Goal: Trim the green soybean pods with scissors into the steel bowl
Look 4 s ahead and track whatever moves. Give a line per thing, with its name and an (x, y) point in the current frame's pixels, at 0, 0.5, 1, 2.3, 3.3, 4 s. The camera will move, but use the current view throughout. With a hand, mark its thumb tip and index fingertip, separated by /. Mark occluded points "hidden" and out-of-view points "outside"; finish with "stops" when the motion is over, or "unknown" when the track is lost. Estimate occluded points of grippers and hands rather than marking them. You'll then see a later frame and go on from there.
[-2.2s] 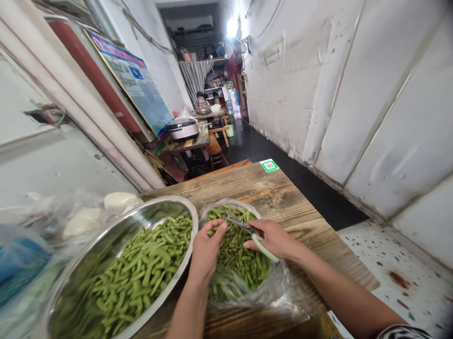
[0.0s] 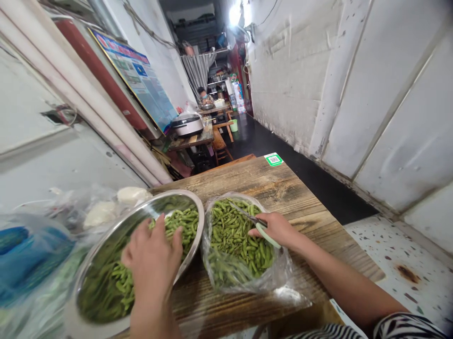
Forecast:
left hand: (179, 226)/(167, 213) (217, 212)/(221, 212) (225, 221)/(229, 217) (231, 222)/(229, 219) (226, 220)/(221, 226) (226, 217)/(229, 217)
right hand: (250, 233)/(258, 230) (250, 229)/(258, 228) (250, 231)/(256, 228) (247, 244)/(252, 238) (248, 245)/(249, 238) (248, 231)/(259, 231)

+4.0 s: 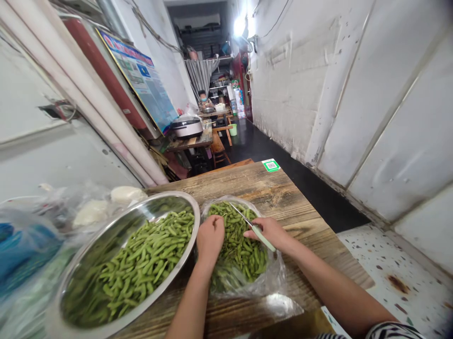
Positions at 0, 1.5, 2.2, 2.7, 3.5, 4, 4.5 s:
scissors with pale green handles: (253, 227) (252, 231) (250, 233) (250, 233) (253, 233) (263, 224) (253, 228)
left hand: (221, 220)/(224, 221) (228, 220)/(224, 221) (227, 219)/(222, 223) (226, 221)/(221, 226) (178, 223)/(172, 218) (238, 226)/(240, 222) (234, 224)/(237, 228)
right hand: (243, 235)/(254, 235) (243, 243)/(248, 240) (243, 245)/(247, 242) (242, 245)/(246, 243) (248, 246)/(257, 239) (260, 238)/(264, 227) (247, 247)/(249, 225)

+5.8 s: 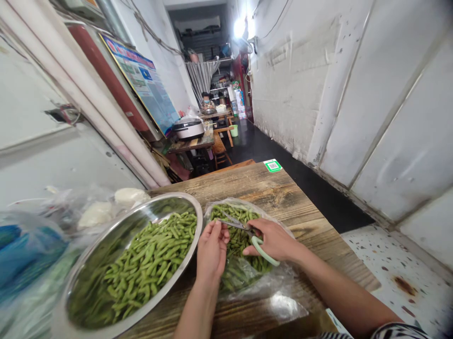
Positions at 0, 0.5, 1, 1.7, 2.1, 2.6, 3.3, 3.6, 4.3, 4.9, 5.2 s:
green soybean pods: (221, 224) (225, 228) (219, 232) (224, 231) (223, 230) (219, 231) (222, 229) (205, 235) hidden hidden hidden
left hand: (224, 221)/(222, 223) (227, 224)/(226, 228) (223, 232)/(222, 231) (234, 228)/(235, 226) (231, 230)/(231, 227) (229, 227)/(228, 225) (229, 227)/(224, 230) (212, 229)/(208, 232) (230, 228)/(234, 226) (229, 224)/(231, 224) (231, 226)/(232, 228)
right hand: (244, 255)/(247, 230) (240, 257)/(244, 231) (245, 244)/(253, 237) (247, 241)/(253, 229) (245, 251)/(250, 234) (245, 247)/(253, 237) (241, 256)/(247, 242) (243, 253)/(250, 242) (247, 233)/(252, 227) (244, 250)/(244, 234) (244, 250)/(247, 240)

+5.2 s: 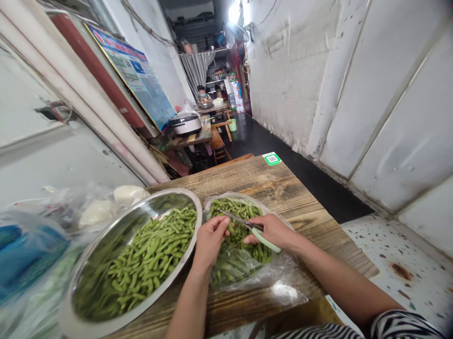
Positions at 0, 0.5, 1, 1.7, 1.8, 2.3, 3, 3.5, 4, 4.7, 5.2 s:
green soybean pods: hidden hidden hidden hidden hidden (222, 218) (234, 233) (236, 234) (225, 227) (221, 227) (220, 228)
left hand: (231, 219)/(232, 221) (220, 218)/(217, 218) (220, 218)/(218, 218) (193, 223)/(187, 212) (209, 222)/(211, 214) (225, 219)/(228, 215) (236, 225)/(238, 230) (243, 231)/(244, 224) (229, 226)/(229, 221) (226, 227)/(224, 227) (225, 226)/(222, 227)
right hand: (244, 243)/(248, 232) (246, 241)/(246, 227) (245, 242)/(247, 234) (246, 230)/(253, 227) (246, 230)/(252, 227) (246, 230)/(251, 226) (248, 235)/(248, 230) (249, 238)/(245, 238) (246, 244)/(248, 233) (247, 239)/(248, 231) (243, 250)/(244, 241)

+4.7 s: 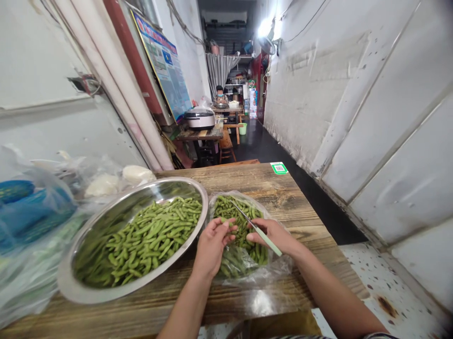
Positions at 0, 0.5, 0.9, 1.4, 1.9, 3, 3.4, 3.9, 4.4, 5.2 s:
scissors with pale green handles: (256, 228) (254, 237) (255, 231) (254, 230) (251, 230) (250, 231) (250, 231) (252, 231) stops
green soybean pods: hidden hidden hidden hidden (229, 222) (222, 223) (219, 228) (224, 230) (221, 217) hidden
left hand: (231, 222)/(228, 222) (230, 221)/(226, 222) (203, 219)/(198, 211) (216, 232)/(220, 235) (229, 220)/(233, 220) (229, 223)/(230, 221) (228, 226)/(231, 226) (232, 227)/(232, 230) (223, 217)/(216, 219) (198, 218)/(191, 211)
right hand: (248, 238)/(249, 232) (244, 247)/(244, 240) (245, 238)/(250, 236) (245, 236)/(251, 235) (244, 239)/(248, 233) (242, 244)/(247, 233) (245, 244)/(247, 223) (248, 244)/(249, 228) (245, 244)/(246, 228) (245, 237)/(249, 235)

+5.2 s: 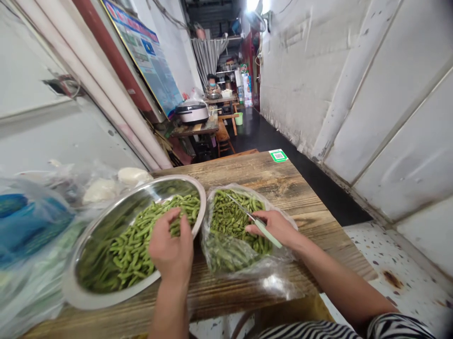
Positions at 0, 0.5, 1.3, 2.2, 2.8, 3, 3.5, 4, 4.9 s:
scissors with pale green handles: (256, 221) (260, 214) (260, 216) (257, 228) (257, 224) (256, 225) (254, 227) (254, 229) (260, 213)
green soybean pods: hidden hidden (237, 223) (229, 219) (223, 222) (222, 222) (223, 220) (222, 230) hidden
left hand: (195, 216)/(187, 209) (242, 257)/(246, 234) (239, 220)/(239, 218) (233, 219)/(231, 218) (232, 221)/(225, 218) (229, 221)/(224, 218) (227, 223)/(228, 221) (231, 228)/(234, 230) (242, 227)/(242, 227)
right hand: (246, 230)/(251, 227) (251, 221)/(253, 217) (251, 225)/(251, 215) (249, 242)/(251, 230) (250, 237)/(254, 230) (250, 237)/(251, 226) (248, 243)/(252, 230) (251, 249)/(251, 229) (254, 221)/(258, 214)

